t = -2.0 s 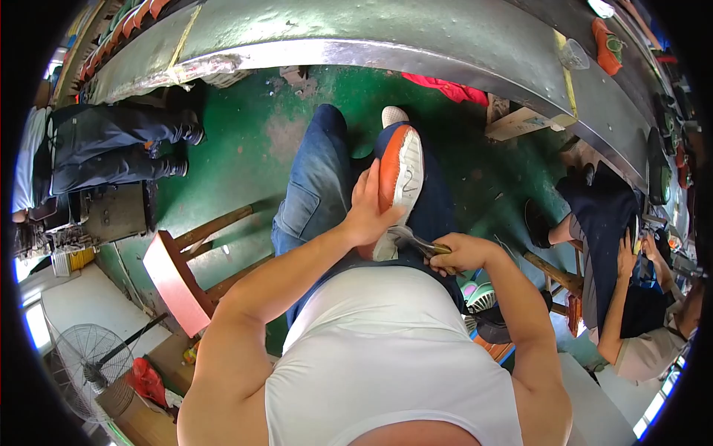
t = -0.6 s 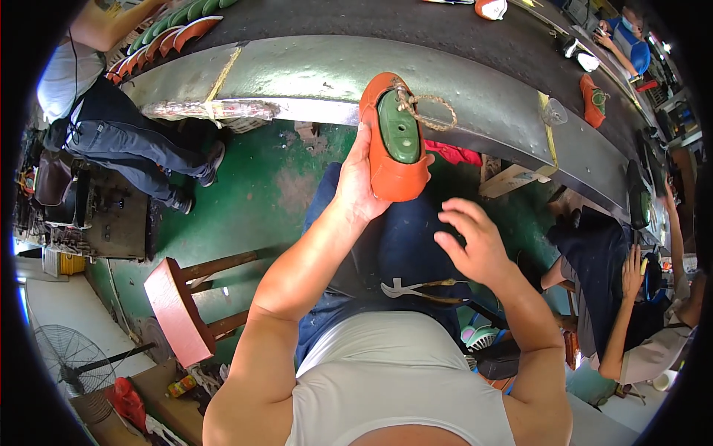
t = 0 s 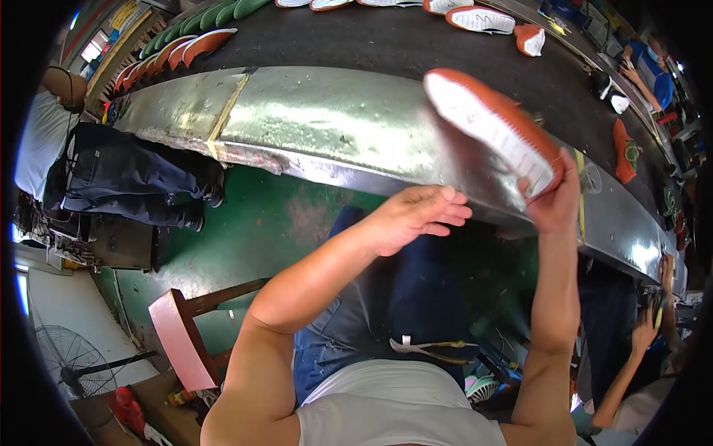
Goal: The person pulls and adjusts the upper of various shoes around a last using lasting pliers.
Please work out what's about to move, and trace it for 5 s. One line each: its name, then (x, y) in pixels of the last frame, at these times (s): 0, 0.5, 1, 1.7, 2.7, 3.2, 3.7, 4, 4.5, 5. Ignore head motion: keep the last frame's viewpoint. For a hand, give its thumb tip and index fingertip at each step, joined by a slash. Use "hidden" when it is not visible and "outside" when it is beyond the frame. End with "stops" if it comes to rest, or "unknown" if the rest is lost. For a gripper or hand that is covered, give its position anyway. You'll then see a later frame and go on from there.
metal lasting pliers: (429, 349) (429, 349) (429, 349) (429, 349) (455, 334) (428, 268) (434, 273) (437, 249) (444, 268) (431, 303)
orange shoe on green last: (494, 132) (550, 91) (549, 89) (552, 86) (585, 164) stops
orange shoe on green last: (332, 3) (332, 3) outside (302, 65) (412, 319) (388, 313) (395, 305) (404, 307) (413, 298) (422, 300)
left hand: (444, 184)/(460, 199) (339, 27)/(335, 33) outside (269, 127)/(288, 114) (410, 270)/(405, 228) (388, 258)/(392, 232) (404, 258)/(405, 234) (413, 264)/(412, 231) (394, 297)/(398, 260) (400, 322)/(392, 274)
right hand: (561, 150)/(537, 138) (547, 113)/(566, 105) (552, 127)/(574, 121) (539, 103)/(563, 91) (459, 377)/(449, 364) (423, 306)/(422, 305) (438, 310)/(447, 303) (434, 289)/(447, 289) (432, 295)/(438, 286) (444, 332)/(445, 312)

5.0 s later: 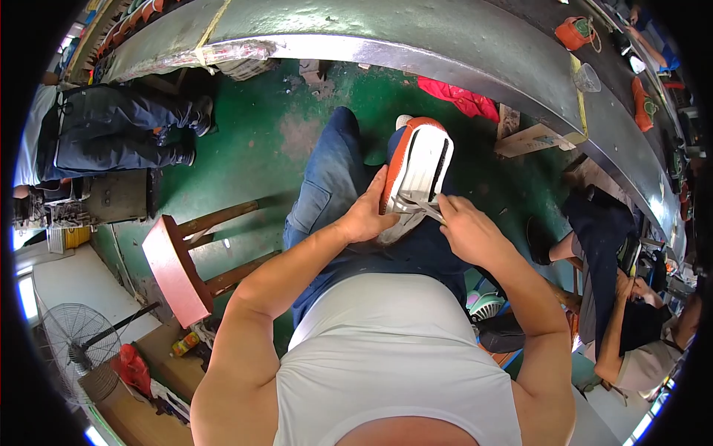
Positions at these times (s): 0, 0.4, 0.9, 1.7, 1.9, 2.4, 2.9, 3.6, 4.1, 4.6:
metal lasting pliers: (428, 209) (416, 214) (429, 177) (433, 164) (461, 186) (464, 199) (428, 193) (424, 188) (451, 183) (432, 192)
orange shoe on green last: (416, 178) (415, 173) (422, 167) (409, 177) (407, 174) (392, 188) (404, 196) (398, 194) stops
left hand: (395, 217)/(383, 167) (381, 176)/(382, 167) (397, 183)/(393, 157) (394, 217)/(382, 172) (372, 208)/(380, 149) (431, 128)/(413, 131) (388, 188)/(387, 185) (396, 183)/(388, 159) (399, 187)/(412, 163) (402, 183)/(396, 169)
right hand: (443, 224)/(443, 203) (428, 231)/(434, 222) (456, 198)/(456, 174) (438, 184)/(445, 183) (448, 207)/(447, 202) (457, 225)/(457, 211) (445, 224)/(452, 224) (433, 216)/(437, 206) (444, 201)/(435, 211) (434, 220)/(438, 225)

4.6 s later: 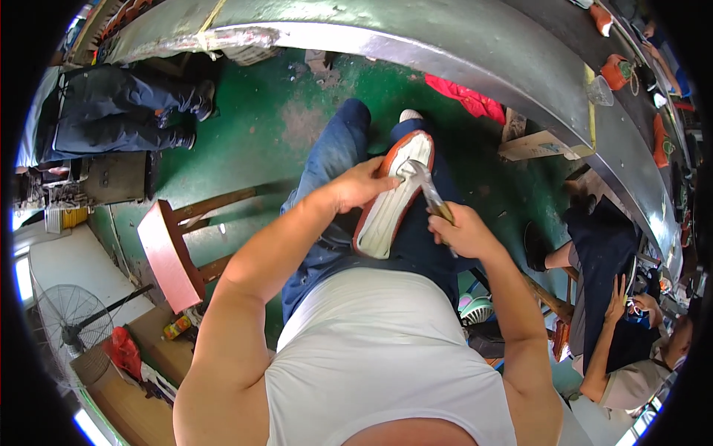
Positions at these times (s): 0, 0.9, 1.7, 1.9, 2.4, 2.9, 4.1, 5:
metal lasting pliers: (431, 195) (421, 249) (493, 19) outside outside outside (441, 174) (430, 201)
orange shoe on green last: (393, 194) (405, 197) (342, 19) outside outside hidden hidden hidden
orange shoe on green last: hidden hidden hidden hidden outside outside (383, 214) (386, 190)
left hand: (400, 182)/(396, 166) (392, 223)/(380, 189) (301, 39)/(304, 17) outside outside outside (390, 201)/(386, 184) (387, 159)/(386, 115)
right hand: (431, 222)/(435, 227) (436, 266)/(436, 252) (497, 42)/(512, 30) (494, 6)/outside (494, 14)/(508, 8) (485, 14)/(500, 3) (430, 204)/(443, 181) (431, 235)/(426, 215)

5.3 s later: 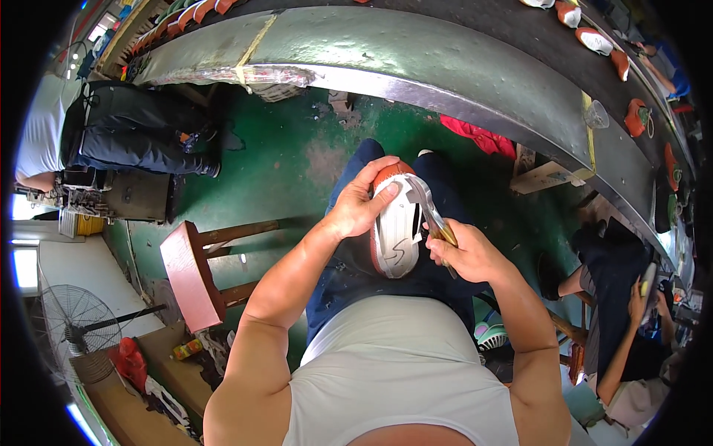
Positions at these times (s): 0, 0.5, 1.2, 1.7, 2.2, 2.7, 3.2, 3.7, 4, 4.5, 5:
metal lasting pliers: (432, 215) (426, 215) (447, 199) (456, 234) (423, 234) (446, 202) (451, 180) (475, 218) (486, 221) (448, 224) (433, 224)
orange shoe on green last: (396, 221) (394, 221) (413, 217) (421, 218) (419, 213) (418, 210) (412, 210) (425, 205) (434, 169) (421, 220) (417, 218)
left hand: (397, 189)/(398, 160) (399, 187)/(398, 164) (399, 209)/(404, 187) (410, 248)/(401, 203) (390, 196)/(403, 201) (414, 212)/(417, 184) (421, 220)/(420, 187) (394, 245)/(395, 191) (439, 163)/(428, 130) (405, 192)/(417, 195) (413, 196)/(413, 190)
right hand: (431, 241)/(428, 234) (442, 240)/(446, 233) (425, 218)/(443, 214) (463, 255)/(466, 240) (431, 256)/(435, 242) (452, 223)/(458, 222) (454, 200)/(456, 200) (463, 237)/(463, 227) (478, 235)/(476, 226) (461, 241)/(459, 218) (432, 241)/(441, 244)

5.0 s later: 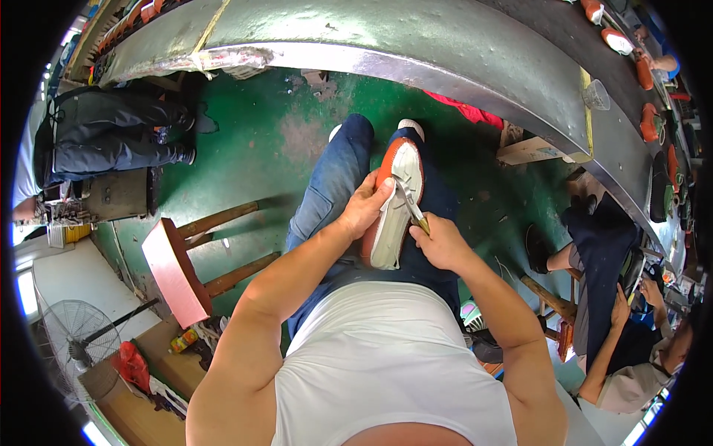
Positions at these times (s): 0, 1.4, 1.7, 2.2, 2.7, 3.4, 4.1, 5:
metal lasting pliers: (412, 206) (442, 213) (412, 227) (417, 253) (426, 257) (450, 226) (426, 249) (426, 249)
orange shoe on green last: (393, 204) (393, 204) (395, 206) (402, 206) (409, 204) (384, 179) (392, 87) outside
left hand: (390, 178)/(390, 169) (414, 184)/(402, 177) (413, 185)/(401, 180) (406, 214)/(387, 179) (395, 242)/(378, 195) (363, 217)/(376, 176) (348, 75)/(407, 72) outside
right hand: (411, 226)/(422, 227) (450, 235)/(456, 236) (430, 247)/(430, 232) (438, 266)/(441, 259) (442, 273)/(437, 279) (450, 235)/(444, 243) (436, 192)/(454, 148) outside

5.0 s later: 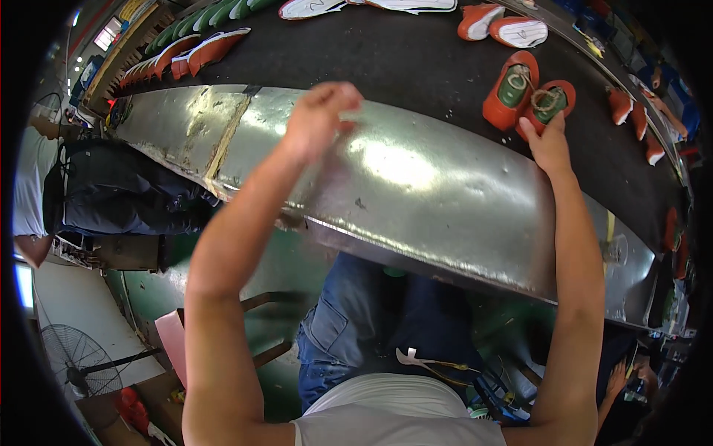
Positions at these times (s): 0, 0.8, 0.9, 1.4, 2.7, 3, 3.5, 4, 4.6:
metal lasting pliers: (437, 363) (437, 363) (437, 363) (437, 363) (442, 353) (415, 325) (406, 317) (408, 311) (452, 330)
orange shoe on green last: (547, 108) (552, 111) (549, 108) (571, 137) stops
orange shoe on green last: (312, 8) (327, 3) (323, 10) (391, 333) (382, 413) (368, 412) (361, 391) (356, 392) (402, 385)
left hand: (348, 89)/(351, 91) (329, 13)/(312, 21) (327, 16)/(322, 25) (342, 365)/(336, 285) (391, 343)/(388, 306) (378, 339)/(379, 309) (368, 320)/(369, 297) (359, 330)/(363, 298) (389, 376)/(405, 329)
right hand: (534, 114)/(563, 103) (534, 141)/(566, 115) (531, 136)/(563, 113) (523, 190)/(541, 166) (436, 402)/(435, 393) (408, 383)/(402, 373) (410, 367)/(414, 356) (398, 360)/(409, 353) (432, 368)/(436, 357)

